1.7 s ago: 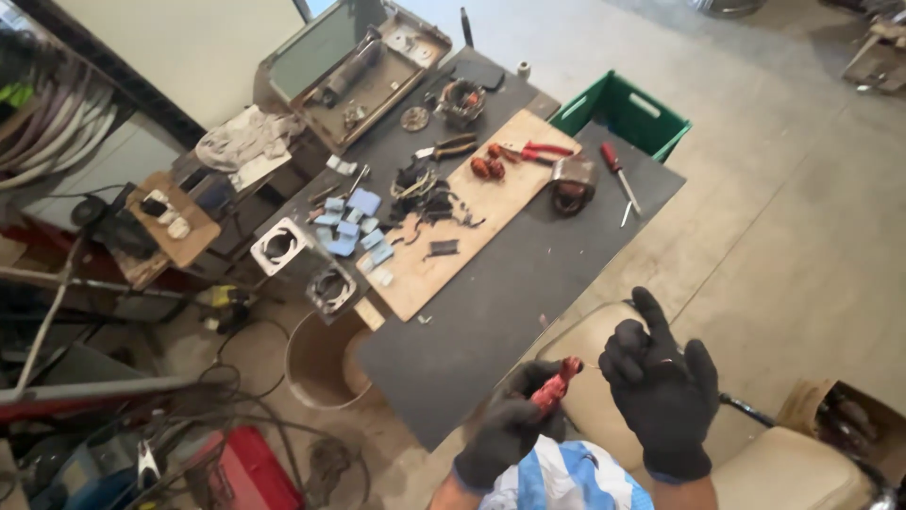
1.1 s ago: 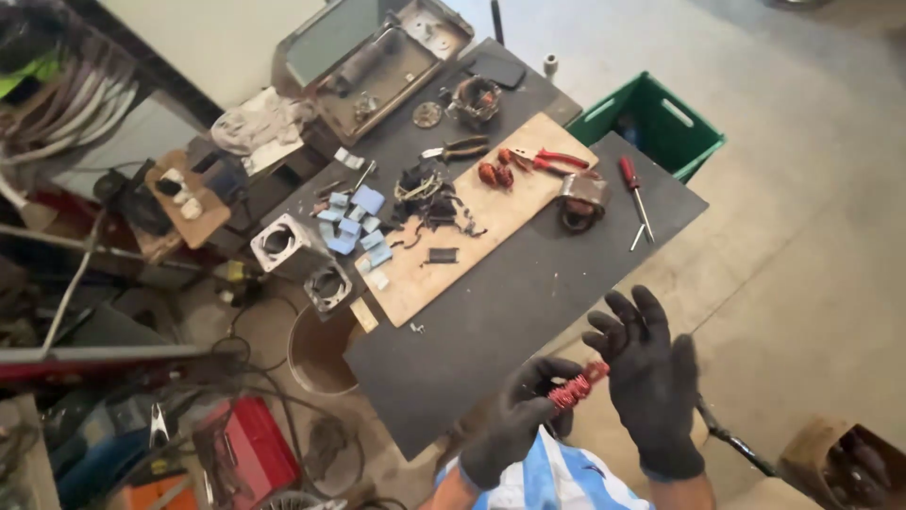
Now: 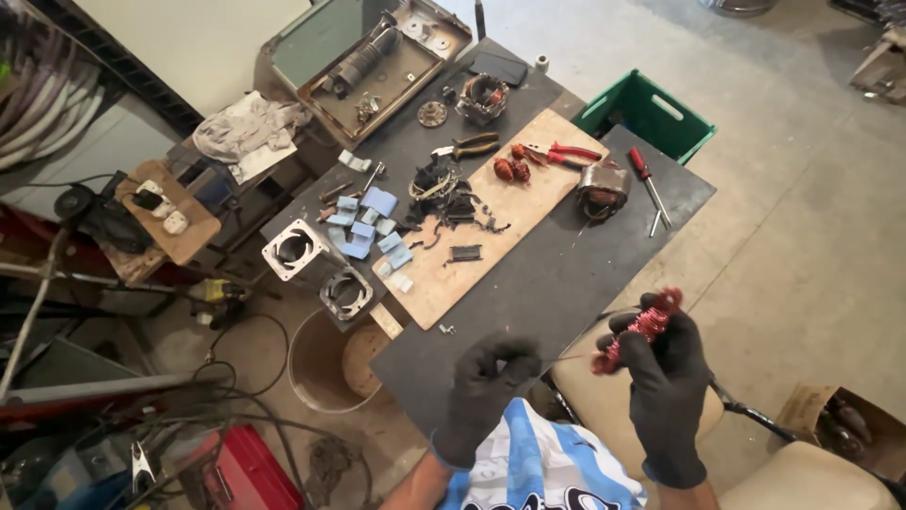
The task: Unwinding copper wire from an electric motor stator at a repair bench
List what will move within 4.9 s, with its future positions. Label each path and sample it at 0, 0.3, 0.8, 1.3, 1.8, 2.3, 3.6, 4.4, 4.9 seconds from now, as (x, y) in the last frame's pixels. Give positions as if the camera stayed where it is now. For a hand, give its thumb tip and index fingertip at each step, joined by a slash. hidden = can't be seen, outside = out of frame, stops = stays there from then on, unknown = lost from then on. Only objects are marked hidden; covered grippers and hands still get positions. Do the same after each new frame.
long wound copper wire bundle: (640, 330) (664, 345) (643, 377) (606, 373) (618, 376) (617, 372) (654, 384) (654, 394) (641, 395)
left hand: (532, 361)/(528, 340) (542, 372)/(541, 365) (554, 382)/(553, 374) (555, 381)/(559, 377) (574, 393)/(566, 370) (574, 383)/(596, 363) (599, 389)/(596, 348) (609, 377)/(621, 360) (583, 373)/(587, 371)
right hand: (628, 331)/(642, 305) (634, 336)/(677, 327) (612, 357)/(633, 358) (570, 383)/(573, 366) (580, 382)/(585, 377) (580, 383)/(593, 372) (617, 394)/(624, 378) (614, 395)/(628, 393) (603, 391)/(608, 380)

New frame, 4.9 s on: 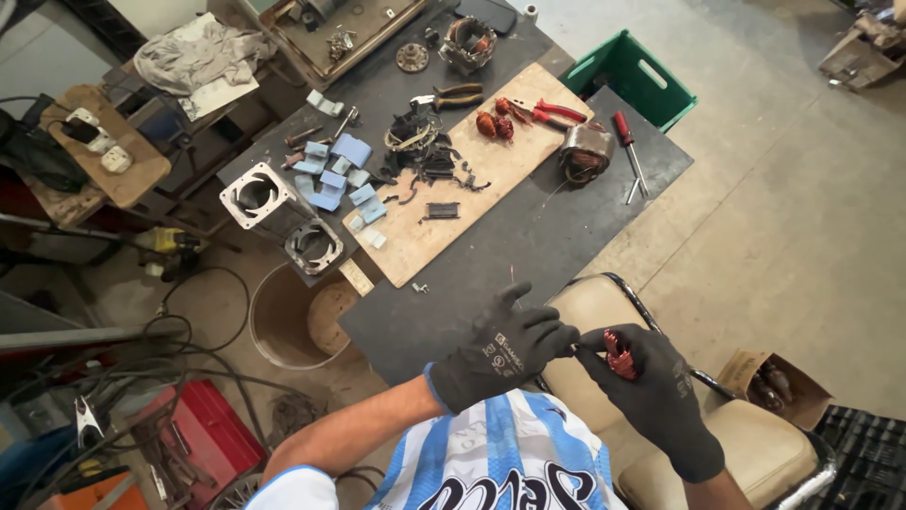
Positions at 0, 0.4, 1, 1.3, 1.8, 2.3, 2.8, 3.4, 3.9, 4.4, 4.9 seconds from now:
long wound copper wire bundle: (620, 358) (619, 347) (580, 389) (586, 379) (597, 378) (602, 356) (592, 360) (610, 361) (629, 366) (653, 350) (678, 343)
left hand: (566, 336)/(571, 334) (547, 340)/(561, 340) (541, 371)/(537, 380) (541, 383)/(557, 383) (557, 384)/(567, 371) (549, 350)/(546, 336) (533, 344)/(547, 351) (566, 360)/(562, 348) (576, 358)/(576, 322) (588, 336)/(605, 346) (618, 327)/(617, 338)
right hand: (583, 354)/(589, 343) (581, 357)/(586, 349) (558, 394)/(571, 392) (560, 398)/(588, 412) (572, 389)/(595, 396) (567, 359)/(576, 377) (563, 361)/(572, 374) (579, 360)/(592, 381) (595, 364)/(605, 384) (620, 353)/(621, 367) (648, 341)/(646, 337)

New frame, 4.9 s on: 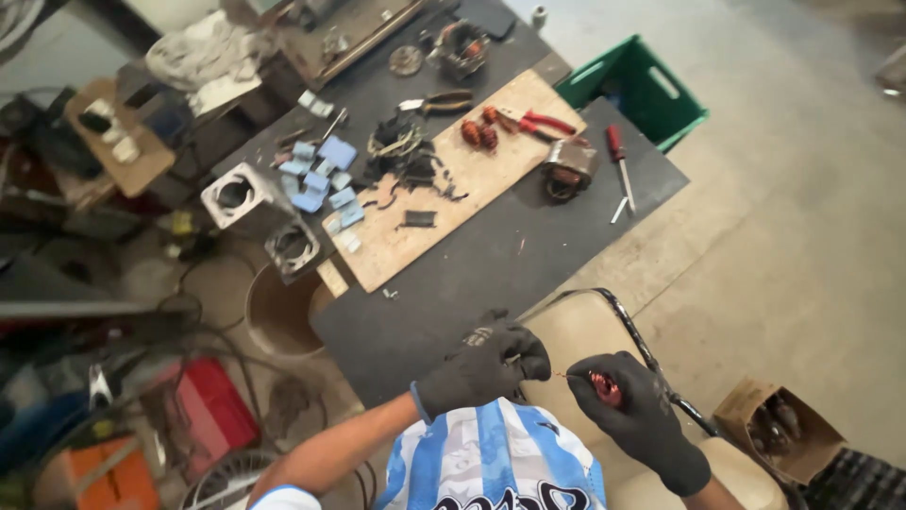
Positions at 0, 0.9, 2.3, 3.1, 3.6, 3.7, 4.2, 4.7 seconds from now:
long wound copper wire bundle: (606, 388) (520, 474) (552, 351) (478, 409) (469, 378) (481, 374) (520, 349) (517, 345)
left hand: (545, 365)/(544, 376) (458, 445)/(463, 462) (539, 385)/(537, 384) (459, 397)/(453, 392) (452, 394)/(458, 393) (454, 390)/(460, 388) (484, 354)/(498, 343) (498, 349)/(513, 330)
right hand: (575, 383)/(574, 378) (488, 467)/(490, 471) (563, 381)/(575, 354) (495, 438)/(502, 427) (490, 392)/(479, 435) (502, 384)/(490, 423) (542, 359)/(534, 405) (516, 360)/(528, 394)

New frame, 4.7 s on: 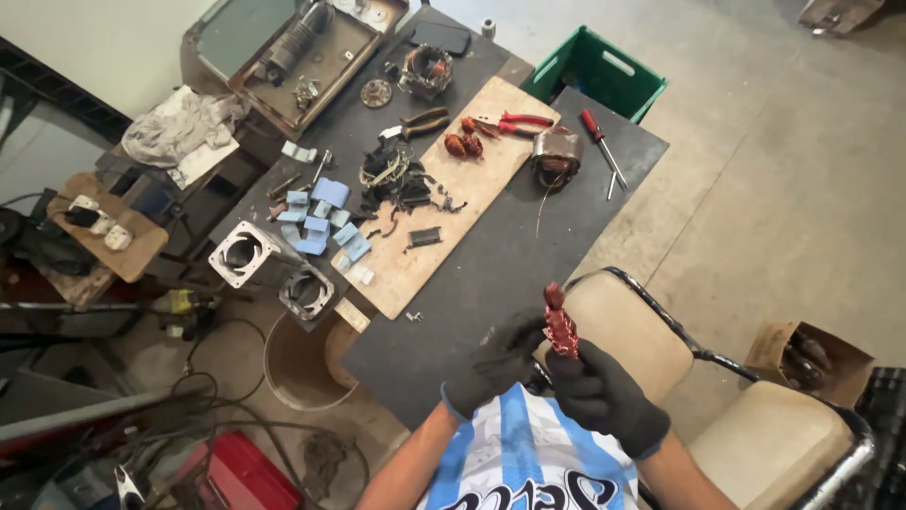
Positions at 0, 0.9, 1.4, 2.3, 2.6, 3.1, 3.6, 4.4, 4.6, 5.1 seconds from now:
long wound copper wire bundle: (561, 326) (543, 326) (530, 311) (550, 326) (530, 307) (532, 308) (519, 342) (509, 344) (510, 337) (515, 333)
left hand: (543, 335)/(553, 313) (530, 332)/(543, 316) (527, 328)/(534, 310) (525, 315)/(547, 283) (521, 306)/(517, 284) (522, 310)/(526, 290) (499, 350)/(487, 341) (491, 336)/(484, 345) (488, 338)/(491, 357) (505, 353)/(501, 329)
right hand: (564, 341)/(584, 371) (559, 346)/(559, 384) (552, 334)/(539, 348) (562, 365)/(568, 378) (553, 332)/(540, 333) (555, 323)/(559, 348) (544, 340)/(536, 328) (529, 329)/(534, 354) (534, 325)/(530, 339) (534, 317)/(534, 341)

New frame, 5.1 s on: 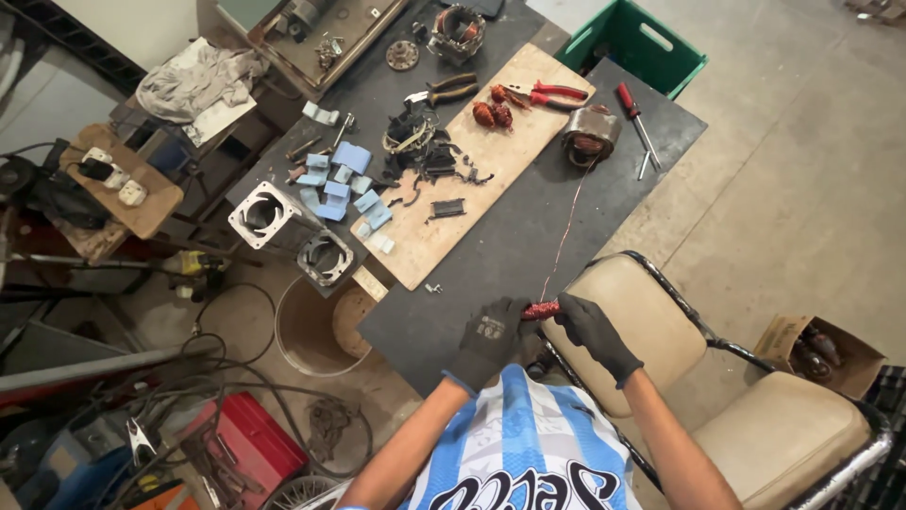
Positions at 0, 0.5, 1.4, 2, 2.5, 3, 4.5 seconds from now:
long wound copper wire bundle: (541, 310) (540, 304) (557, 277) (562, 281) (544, 276) (538, 276) (585, 265)
left hand: (530, 329)/(527, 305) (536, 280)/(513, 306) (558, 293)/(542, 258) (565, 291)/(545, 264) (558, 282)/(546, 282) (547, 281)/(540, 286) (576, 270)/(562, 266)
right hand: (561, 295)/(559, 319) (561, 311)/(554, 304) (579, 284)/(579, 309) (585, 271)/(589, 299) (564, 293)/(568, 296) (559, 296)/(563, 309) (606, 255)/(605, 269)

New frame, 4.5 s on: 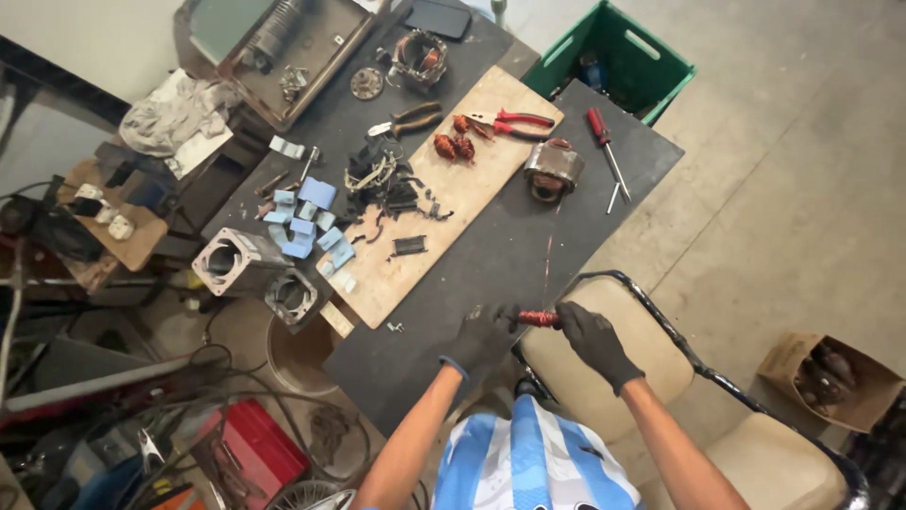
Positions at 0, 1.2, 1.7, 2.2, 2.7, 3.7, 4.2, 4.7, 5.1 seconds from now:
long wound copper wire bundle: (538, 319) (545, 275) (550, 249) (556, 230) (538, 228) (535, 212) (540, 221) (547, 229) (566, 258)
steel motor stator with copper windings: (553, 169) (553, 169) (553, 169) (553, 169) (553, 169) (553, 169) (553, 169) (560, 174) (547, 204)
left hand: (526, 326)/(514, 319) (525, 264)/(525, 279) (530, 236)/(531, 255) (536, 221)/(531, 235) (529, 220)/(522, 231) (526, 205)/(519, 215) (527, 212)/(515, 215) (564, 191)/(559, 137) (562, 228)/(539, 184)
right hand: (559, 309)/(561, 321) (561, 258)/(567, 291) (574, 239)/(573, 265) (575, 211)/(577, 240) (551, 217)/(547, 219) (546, 187)/(550, 190) (551, 206)/(560, 199) (552, 186)/(549, 195) (558, 233)/(555, 236)

